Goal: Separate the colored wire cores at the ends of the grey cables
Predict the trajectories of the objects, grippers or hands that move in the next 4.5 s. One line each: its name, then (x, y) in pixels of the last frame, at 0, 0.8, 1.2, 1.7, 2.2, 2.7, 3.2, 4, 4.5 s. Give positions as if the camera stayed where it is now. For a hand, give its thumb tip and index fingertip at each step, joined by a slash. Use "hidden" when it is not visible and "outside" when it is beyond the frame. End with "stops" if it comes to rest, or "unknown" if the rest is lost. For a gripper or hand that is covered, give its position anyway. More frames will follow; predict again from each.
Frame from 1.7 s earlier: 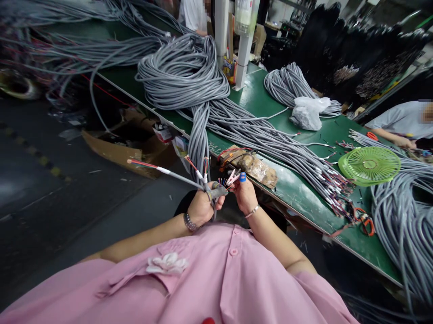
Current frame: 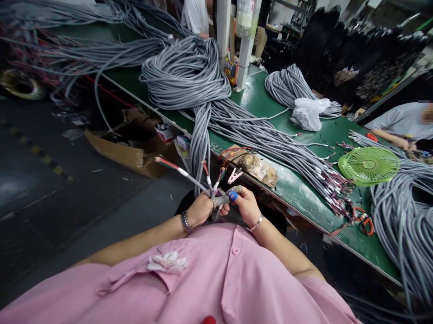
bunch of grey cables with colored wire ends: (210, 191) (207, 191) (207, 191) (206, 192) (204, 189) (207, 182) (211, 181) stops
left hand: (228, 199)/(227, 203) (225, 197)/(224, 199) (224, 197)/(223, 201) (224, 197)/(223, 199) (222, 195)/(221, 197) (224, 190)/(223, 194) (228, 188)/(228, 192) stops
right hand: (230, 192)/(230, 195) (223, 191)/(227, 192) (224, 190)/(226, 194) (224, 189)/(225, 192) (225, 190)/(227, 192) (245, 174)/(232, 180) (241, 170)/(232, 177) stops

